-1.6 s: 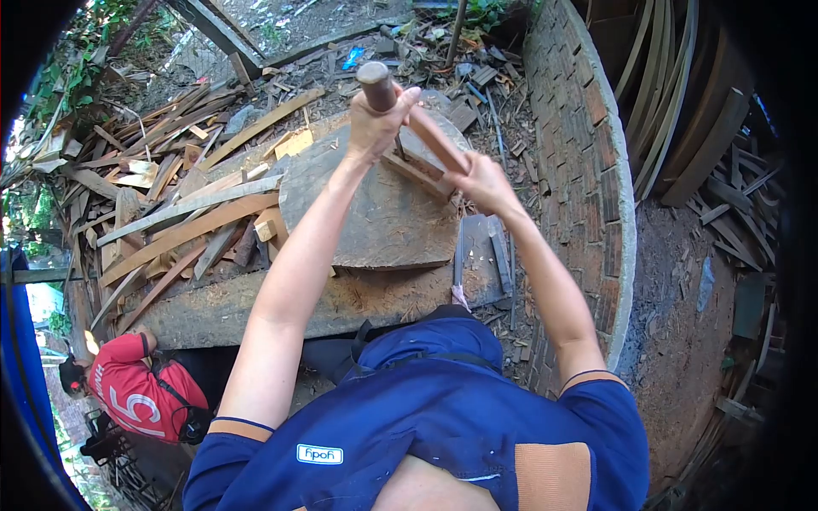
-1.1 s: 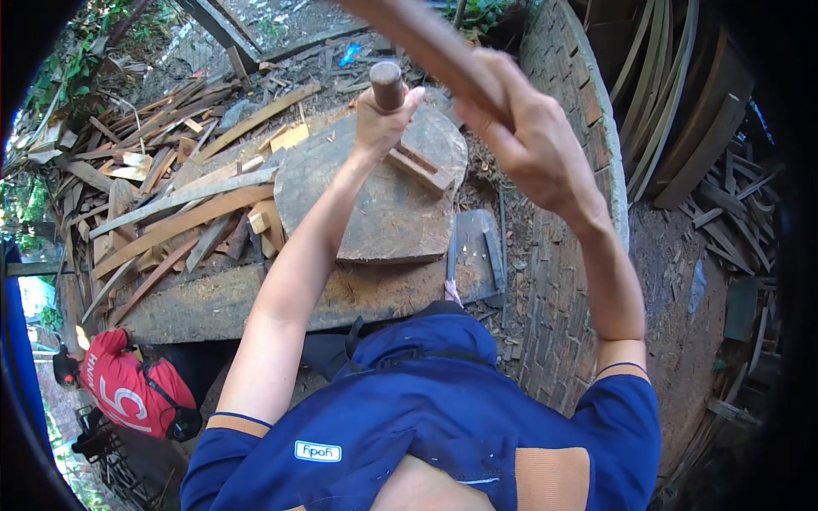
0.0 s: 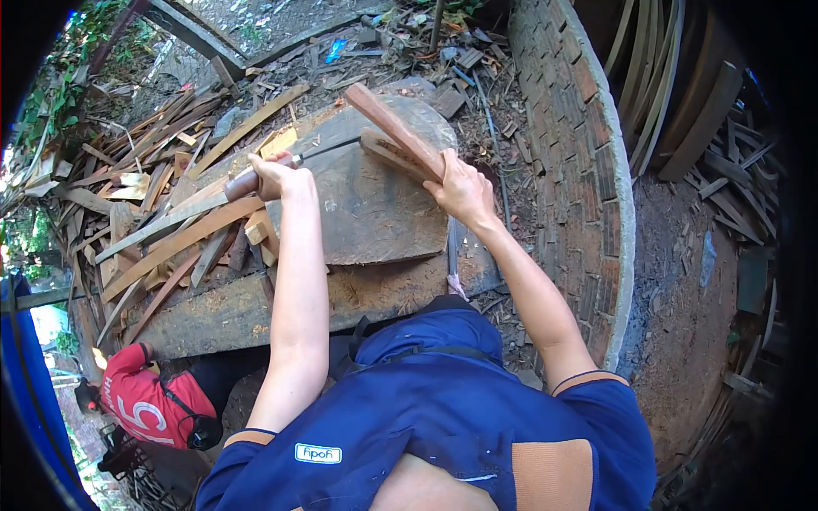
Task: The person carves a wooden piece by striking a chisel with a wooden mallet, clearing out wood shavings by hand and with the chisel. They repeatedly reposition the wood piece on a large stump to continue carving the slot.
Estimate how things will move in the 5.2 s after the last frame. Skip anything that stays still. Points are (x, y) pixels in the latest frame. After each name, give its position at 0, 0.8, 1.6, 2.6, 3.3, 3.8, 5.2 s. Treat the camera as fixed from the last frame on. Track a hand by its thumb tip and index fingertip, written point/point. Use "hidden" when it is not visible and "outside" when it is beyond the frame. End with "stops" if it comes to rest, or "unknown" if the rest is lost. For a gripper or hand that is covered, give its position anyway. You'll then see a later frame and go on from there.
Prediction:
wooden-handled chisel: (266, 176) (345, 107) (365, 125) (321, 142) (331, 132) (362, 123) (379, 133)
long reddish wooden mallet stick: (400, 135) (408, 145) (426, 56) (404, 137) (405, 139) (409, 143) (380, 66)
slotted wooden block: (399, 158) (399, 168) (414, 191) (398, 163) (399, 165) (403, 167) (420, 225)
left hand: (250, 156)/(265, 164) (375, 84)/(370, 98) (398, 106)/(389, 117) (334, 109)/(333, 122) (352, 101)/(344, 114) (396, 101)/(388, 115) (408, 126)/(404, 122)
right hand: (427, 185)/(445, 160) (426, 195)/(445, 166) (447, 123)/(450, 52) (430, 190)/(450, 164) (433, 191)/(452, 170) (432, 191)/(450, 167) (460, 168)/(455, 92)

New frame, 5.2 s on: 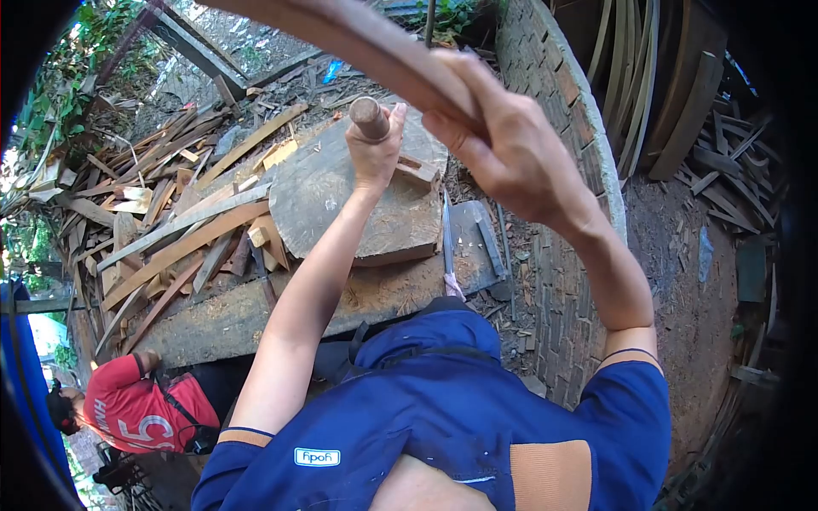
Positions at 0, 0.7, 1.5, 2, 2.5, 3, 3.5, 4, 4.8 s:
wooden-handled chisel: (374, 128) (368, 129) (349, 180) (363, 133) (378, 144) (380, 128) (389, 127) (326, 136) (341, 131)
long reddish wooden mallet stick: (374, 49) (413, 126) (399, 128) (404, 124) (404, 132) (381, 96) (428, 78) (395, 137) (393, 140)
slotted wooden block: (409, 170) (405, 167) (393, 155) (400, 161) (407, 169) (408, 166) (408, 166) (388, 165) (390, 169)
left hand: (400, 121)/(397, 117) (398, 109)/(389, 121) (371, 151)/(362, 160) (396, 116)/(384, 123) (411, 126)/(401, 135) (414, 118)/(403, 126) (414, 114)/(407, 122) (349, 113)/(341, 121) (373, 112)/(363, 122)
right hand: (438, 119)/(431, 68) (424, 177)/(446, 158) (415, 177)/(441, 161) (416, 176)/(441, 159) (416, 178)/(437, 166) (438, 137)/(435, 99) (432, 154)/(446, 129) (411, 191)/(431, 168) (415, 192)/(432, 170)

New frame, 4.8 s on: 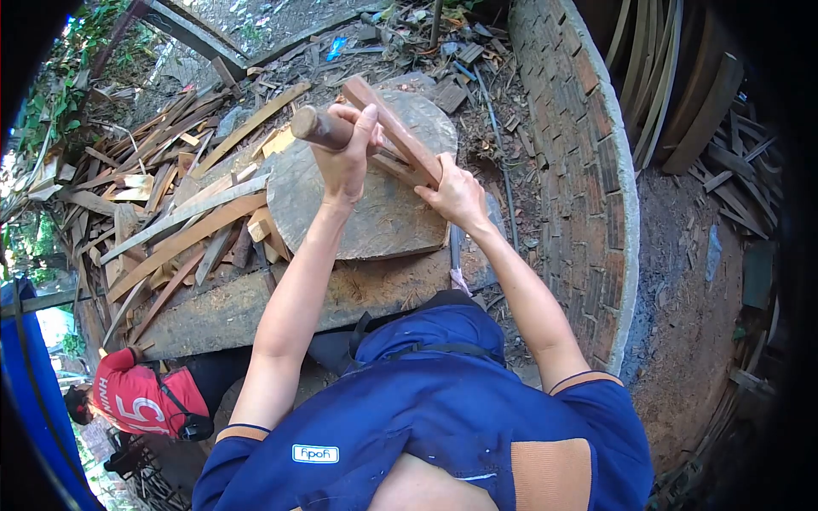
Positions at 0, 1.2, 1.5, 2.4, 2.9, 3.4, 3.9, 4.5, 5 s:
wooden-handled chisel: (336, 133) (368, 135) (359, 141) (292, 155) (341, 133) (361, 133) (394, 124) (380, 145) (357, 177)
long reddish wooden mallet stick: (397, 133) (345, 107) (392, 82) (403, 132) (401, 133) (408, 135) (376, 82) (444, 86) (400, 128)
slotted wooden block: (394, 165) (400, 187) (400, 187) (391, 161) (393, 165) (403, 168) (410, 187) (410, 187) (402, 173)
left hand: (372, 111)/(361, 122) (399, 123)/(397, 121) (390, 122)/(380, 127) (287, 124)/(291, 137) (381, 114)/(367, 124) (398, 118)/(388, 128) (430, 116)/(420, 129) (416, 132)/(404, 142) (398, 152)/(387, 160)
right hand: (420, 190)/(439, 166) (430, 165)/(425, 99) (429, 164)/(434, 124) (421, 189)/(441, 168) (420, 189)/(442, 169) (422, 185)/(442, 167) (458, 141)/(459, 88) (447, 167)/(455, 137) (414, 191)/(438, 159)

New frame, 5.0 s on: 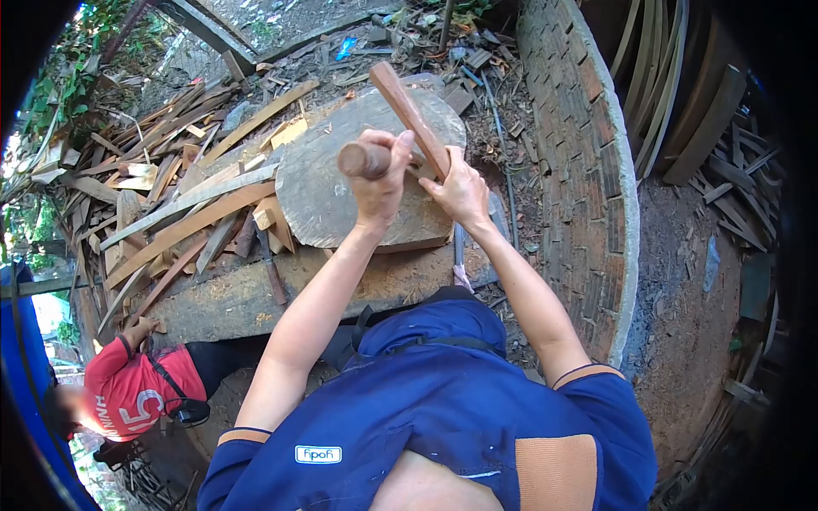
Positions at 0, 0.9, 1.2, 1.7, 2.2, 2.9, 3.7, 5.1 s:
wooden-handled chisel: (373, 161) (347, 130) (358, 124) (402, 136) (414, 138) (386, 160) (338, 114) (390, 115)
long reddish wooden mallet stick: (413, 121) (415, 121) (416, 121) (502, 54) (400, 105) (418, 120) (416, 117) (412, 55)
slotted wooden block: (413, 165) (404, 157) (407, 158) (428, 175) (428, 175) (421, 164) (403, 148) (410, 171)
left hand: (414, 138)/(403, 146) (377, 104)/(367, 117) (393, 102)/(381, 112) (432, 116)/(423, 126) (448, 130)/(441, 127) (420, 136)/(408, 146) (370, 91)/(358, 103) (426, 108)/(417, 117)
right hand: (424, 182)/(448, 153) (427, 178)/(449, 157) (427, 178)/(448, 156) (482, 111)/(492, 42) (474, 183)/(474, 114) (424, 183)/(448, 152) (425, 175)/(447, 156) (457, 122)/(453, 63)

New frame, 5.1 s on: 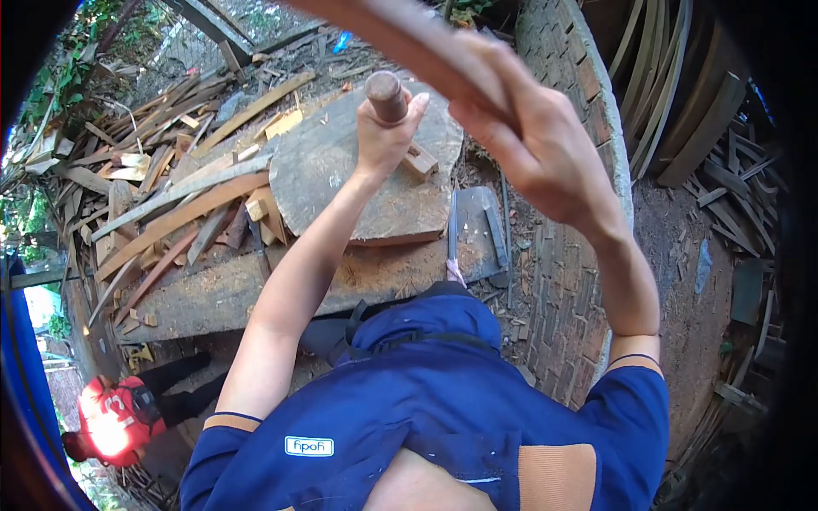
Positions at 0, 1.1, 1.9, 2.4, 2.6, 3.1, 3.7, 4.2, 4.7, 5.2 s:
wooden-handled chisel: (390, 105) (329, 174) (339, 133) (380, 143) (352, 127) (372, 119) (351, 163) (372, 225) (267, 256) (258, 281)
long reddish wooden mallet stick: (419, 41) (406, 120) (405, 119) (401, 114) (401, 76) (417, 60) (399, 115) (380, 136) (404, 133) (424, 142)
slotted wooden block: (413, 157) (382, 143) (395, 147) (356, 134) (393, 155) (393, 155) (399, 157) (369, 157) (374, 167) (394, 176)
left hand: (426, 99)/(417, 108) (350, 143)/(343, 150) (374, 110)/(365, 118) (415, 120)/(405, 129) (386, 106)/(377, 116) (404, 104)/(397, 116) (382, 132)/(370, 141) (403, 180)/(389, 191) (273, 220)/(280, 235) (259, 246)/(267, 258)
right hand: (463, 109)/(459, 51) (420, 171)/(439, 143) (420, 171)/(437, 147) (420, 169)/(436, 149) (429, 129)/(436, 121) (444, 127)/(449, 72) (414, 172)/(436, 147) (410, 186)/(425, 160) (418, 170)/(436, 138) (435, 193)/(411, 203)

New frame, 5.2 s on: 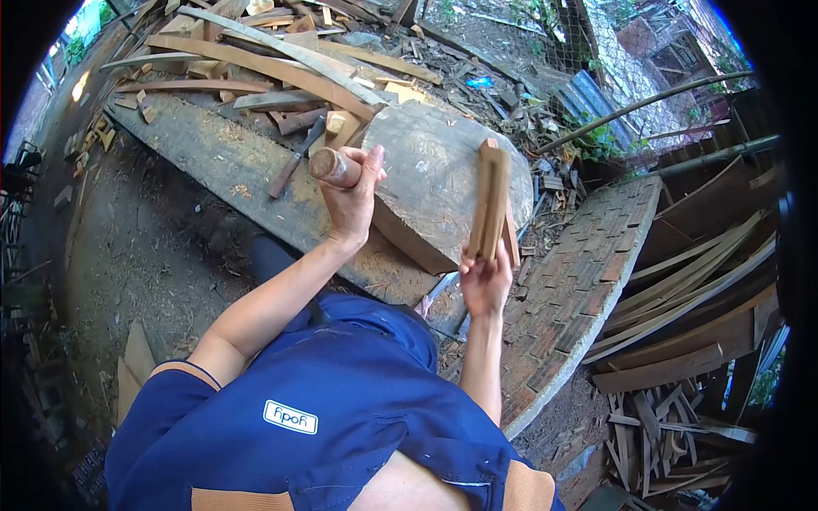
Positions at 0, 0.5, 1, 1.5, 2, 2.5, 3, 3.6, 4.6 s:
wooden-handled chisel: (344, 170) (340, 184) (332, 185) (350, 172) (322, 184) (346, 190) (351, 177) (271, 109) (404, 185)
long reddish wooden mallet stick: (507, 220) (507, 220) (507, 220) (507, 220) (507, 220) (507, 220) (502, 194) (478, 171) (443, 165)
slotted wooden block: (488, 207) (459, 231) (450, 192) (447, 192) (449, 206) (443, 203) (442, 205) (442, 205) hidden
left hand: (379, 149)/(370, 163) (372, 163)/(362, 175) (353, 163)/(343, 172) (371, 155)/(364, 163) (355, 165)/(343, 176) (383, 174)/(369, 184) (385, 170)/(374, 181) (293, 100)/(284, 113) (438, 188)/(423, 195)
right hand: (500, 242)/(477, 233) (459, 260)/(461, 264) (461, 247)/(484, 235) (439, 225)/(470, 207) (456, 223)/(456, 218) (447, 222)/(469, 203) (498, 232)/(517, 219) (442, 204)/(472, 208) (442, 213)/(466, 194)

